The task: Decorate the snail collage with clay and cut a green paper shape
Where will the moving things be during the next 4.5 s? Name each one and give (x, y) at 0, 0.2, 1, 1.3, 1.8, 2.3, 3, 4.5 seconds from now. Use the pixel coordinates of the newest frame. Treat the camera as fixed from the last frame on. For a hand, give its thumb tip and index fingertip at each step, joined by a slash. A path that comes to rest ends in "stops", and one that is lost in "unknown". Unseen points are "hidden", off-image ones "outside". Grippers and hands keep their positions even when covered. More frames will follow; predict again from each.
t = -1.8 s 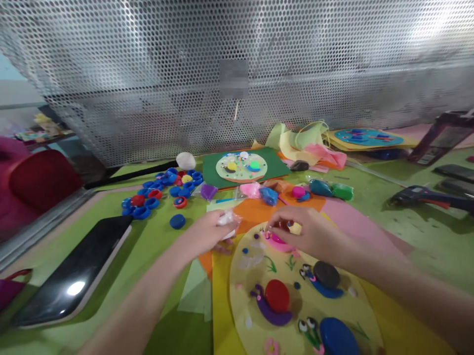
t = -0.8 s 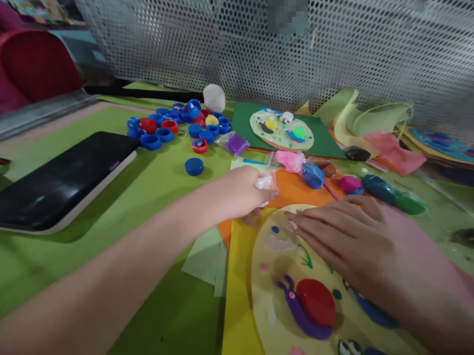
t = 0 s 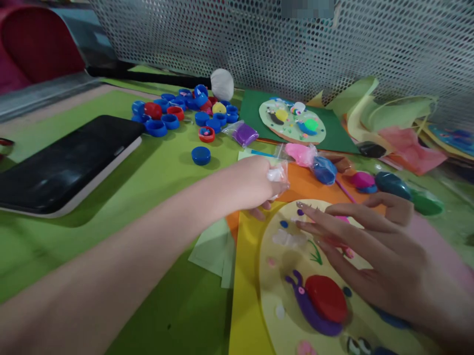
bag of white clay: (277, 177) (277, 176) (276, 175) (275, 175) (275, 174) (276, 175) (272, 175) (322, 181)
left hand: (291, 186)/(280, 191) (289, 186)/(280, 191) (291, 188)/(282, 190) (290, 188)/(282, 190) (290, 187)/(281, 191) (289, 186)/(280, 190) (293, 189)/(283, 191) (362, 197)/(330, 160)
right hand: (323, 240)/(304, 217) (336, 233)/(319, 210) (335, 235)/(313, 210) (330, 233)/(310, 212) (334, 237)/(310, 209) (337, 235)/(310, 214) (372, 225)/(356, 212) unknown

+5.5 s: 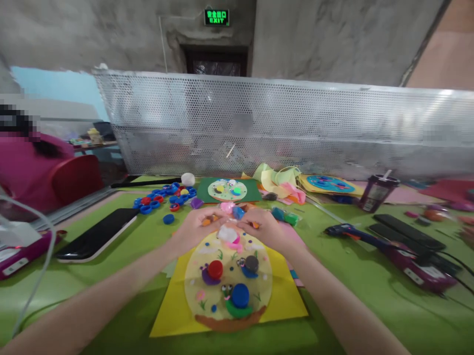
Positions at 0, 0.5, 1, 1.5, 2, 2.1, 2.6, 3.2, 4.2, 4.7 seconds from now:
bag of white clay: (227, 234) (215, 252) (218, 265) (254, 214) (269, 221) stops
oval snail collage: (229, 276) (229, 276) (229, 276) (229, 276) (229, 276) (229, 276) (229, 276) (226, 267) (227, 256) (227, 254)
yellow paper sheet: (177, 281) (177, 281) (177, 281) (177, 281) (177, 281) (177, 281) (177, 281) (175, 281) (181, 265) (181, 262)
left hand: (227, 218)/(227, 223) (223, 228)/(219, 237) (227, 240)/(218, 248) (217, 231)/(213, 219) (206, 218)/(206, 209) (205, 214)/(206, 204) (225, 241)/(231, 226) (227, 245)/(229, 226) (214, 221)/(220, 212) (211, 216)/(218, 213)
right hand: (236, 225)/(249, 236) (227, 246)/(239, 250) (231, 246)/(241, 256) (263, 206)/(265, 216) (279, 205)/(280, 200) (272, 208)/(270, 200) (235, 241)/(231, 223) (229, 257)/(228, 227) (254, 224)/(245, 211) (260, 222)/(251, 211)

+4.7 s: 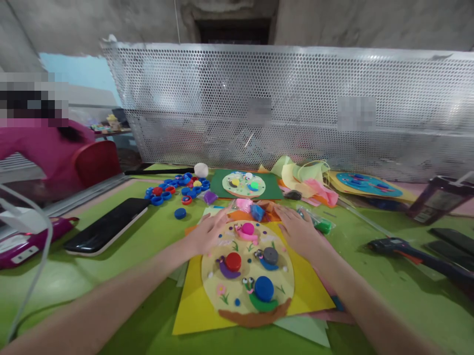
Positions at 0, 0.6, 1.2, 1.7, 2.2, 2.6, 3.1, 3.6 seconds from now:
oval snail collage: (249, 267) (250, 278) (253, 282) (253, 282) (253, 282) (256, 284) (257, 287) (257, 291)
yellow paper sheet: (194, 276) (189, 284) (192, 292) stops
bag of blue clay: (257, 212) (257, 212) (263, 221) (272, 221) stops
left hand: (228, 215)/(235, 210) (224, 208)/(232, 212) (232, 225)/(232, 214) (235, 228)/(236, 213) (237, 231)/(238, 213) (238, 235)/(242, 215) (224, 244)/(249, 223) (232, 266)/(253, 234)
right hand: (283, 224)/(272, 209) (259, 222)/(262, 218) (263, 223)/(259, 214) (270, 224)/(271, 213) (272, 224)/(272, 214) stops

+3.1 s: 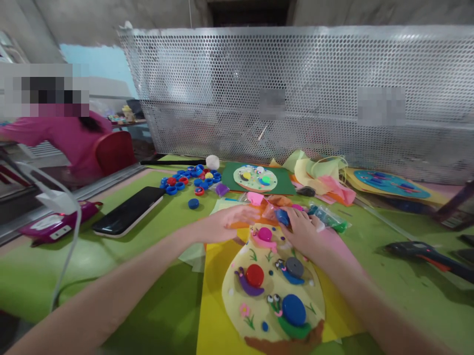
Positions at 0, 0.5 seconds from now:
left hand: (237, 235)/(262, 216) (245, 256)/(266, 227)

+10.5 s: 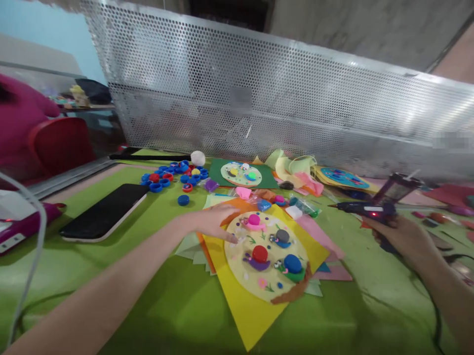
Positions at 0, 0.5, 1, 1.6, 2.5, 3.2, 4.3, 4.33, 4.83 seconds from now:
oval snail collage: (267, 254) (263, 251) (261, 253) (263, 235) (274, 225) stops
yellow paper sheet: (227, 276) (221, 259) (218, 258) (219, 249) (222, 256) stops
dark blue glue gun: (370, 211) hidden hidden (353, 222) stops
left hand: (239, 243)/(243, 210) (243, 247)/(241, 210) (233, 236)/(231, 218) (247, 220)/(240, 198) (251, 235)/(246, 212) (253, 239)/(246, 211) (252, 235)/(250, 210) (251, 234)/(249, 210) (243, 227)/(245, 209)

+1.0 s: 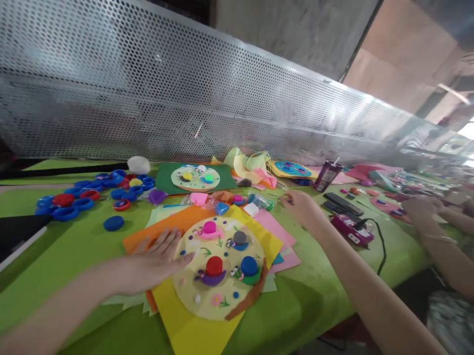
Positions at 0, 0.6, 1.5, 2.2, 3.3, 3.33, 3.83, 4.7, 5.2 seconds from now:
oval snail collage: (221, 264) (214, 249) (220, 238) stops
bag of green clay: (270, 206) hidden hidden (265, 199) (267, 204) (266, 203) (268, 200) (220, 228) (211, 233)
left hand: (185, 255)/(185, 233) (196, 234)/(191, 209) (204, 250)/(200, 223) (206, 254)/(200, 222) (207, 248)/(204, 220) (205, 248)/(204, 220) (197, 242)/(199, 219) (209, 234)/(206, 243) unknown
right hand: (281, 198)/(282, 198) (248, 197)/(247, 204) (249, 200)/(248, 209) (256, 197)/(253, 200) (267, 202)/(268, 198) (266, 202)/(268, 197) (265, 197)/(267, 194) (228, 224)/(218, 212) (208, 256)/(224, 247)

